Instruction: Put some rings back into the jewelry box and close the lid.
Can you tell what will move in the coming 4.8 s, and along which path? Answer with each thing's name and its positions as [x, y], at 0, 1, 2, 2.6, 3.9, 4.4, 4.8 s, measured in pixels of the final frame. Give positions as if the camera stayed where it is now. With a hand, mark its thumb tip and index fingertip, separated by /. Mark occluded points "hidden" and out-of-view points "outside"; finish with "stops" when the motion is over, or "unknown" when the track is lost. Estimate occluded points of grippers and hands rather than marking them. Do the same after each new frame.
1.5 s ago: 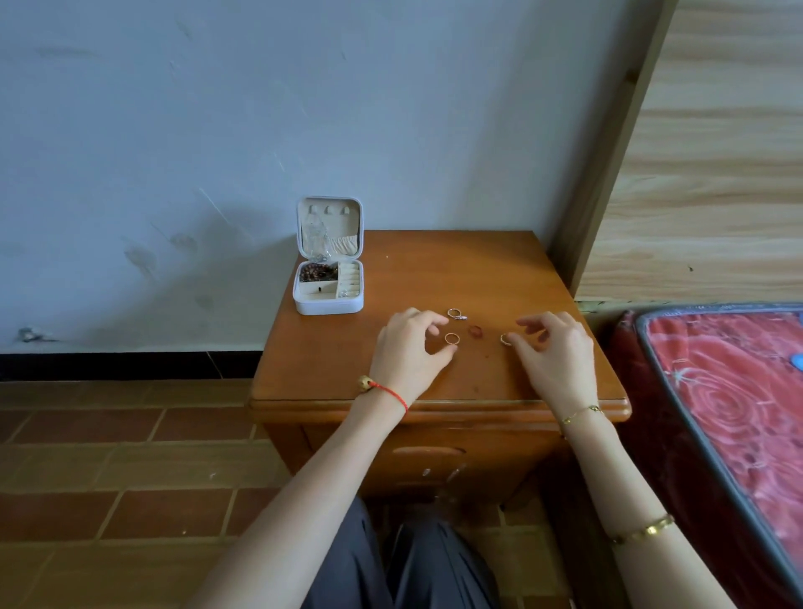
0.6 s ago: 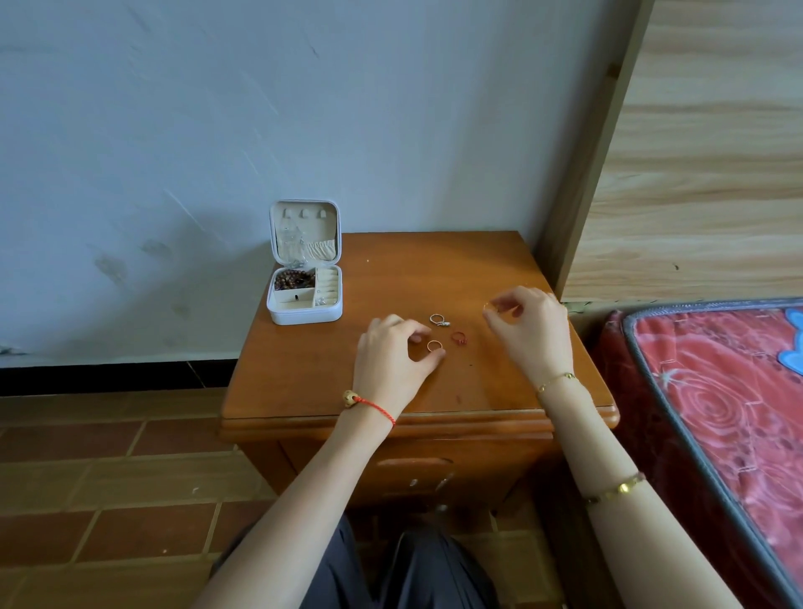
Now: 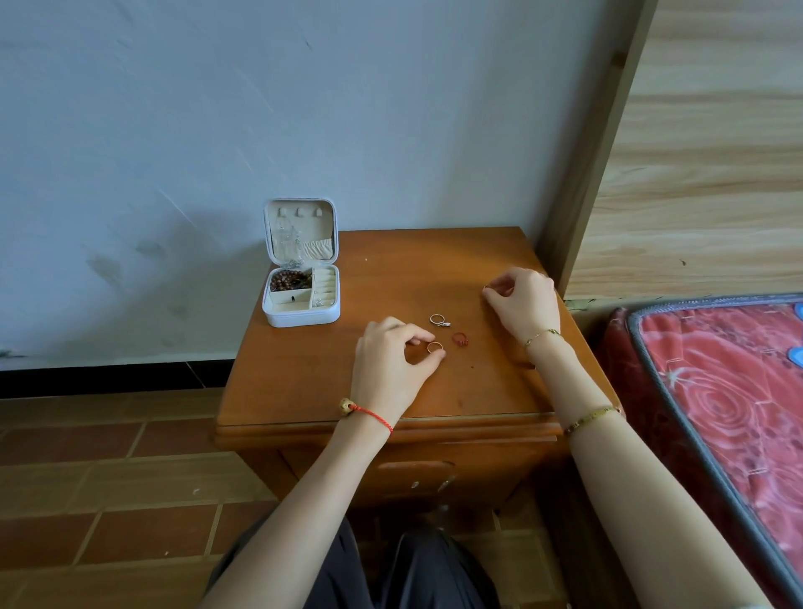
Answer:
thin gold ring: [484, 291] [337, 283] hidden hidden hidden hidden hidden
left hand: [445, 347]/[435, 338] [319, 332]/[311, 311] [281, 331]/[278, 310] [369, 352]/[370, 336] [287, 343]/[286, 329] [289, 341]/[286, 329] [349, 343]/[346, 330]
right hand: [485, 284]/[491, 285] [339, 283]/[342, 281] [289, 291]/[292, 289] [462, 323]/[466, 322] [293, 301]/[296, 297] [292, 301]/[294, 295] [395, 292]/[396, 289]

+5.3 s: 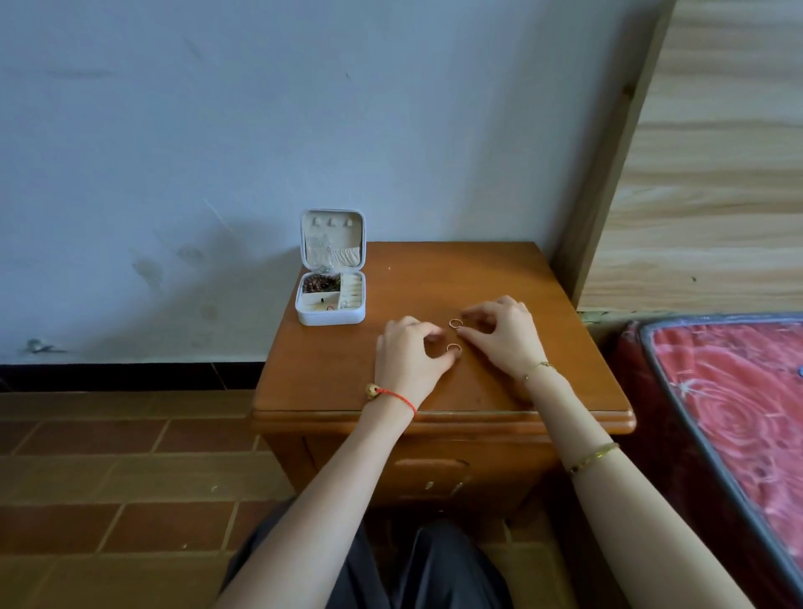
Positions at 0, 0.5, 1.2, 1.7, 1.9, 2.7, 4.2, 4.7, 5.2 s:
white jewelry box: [331, 284] [331, 284] [331, 284] [331, 284] [332, 283] [364, 320] [362, 330] [361, 329] [352, 289]
plain metal band ring: [453, 349] [452, 334] [444, 318] stops
silver ring with gemstone: [457, 324] [466, 317] [478, 314] stops
left hand: [463, 346]/[447, 334] [455, 333]/[450, 329] [440, 315]/[436, 305] [319, 317]/[294, 290] [322, 316]/[302, 293] [354, 358]/[332, 327] [347, 358]/[323, 332] [345, 356]/[324, 328] [335, 311]/[324, 291]
right hand: [457, 325]/[463, 312] [465, 318]/[469, 316] [489, 303]/[488, 302] [390, 277]/[387, 272] [368, 287]/[366, 282] [400, 331]/[397, 316] [394, 351]/[391, 318] [388, 349]/[400, 317] [375, 306]/[386, 281]

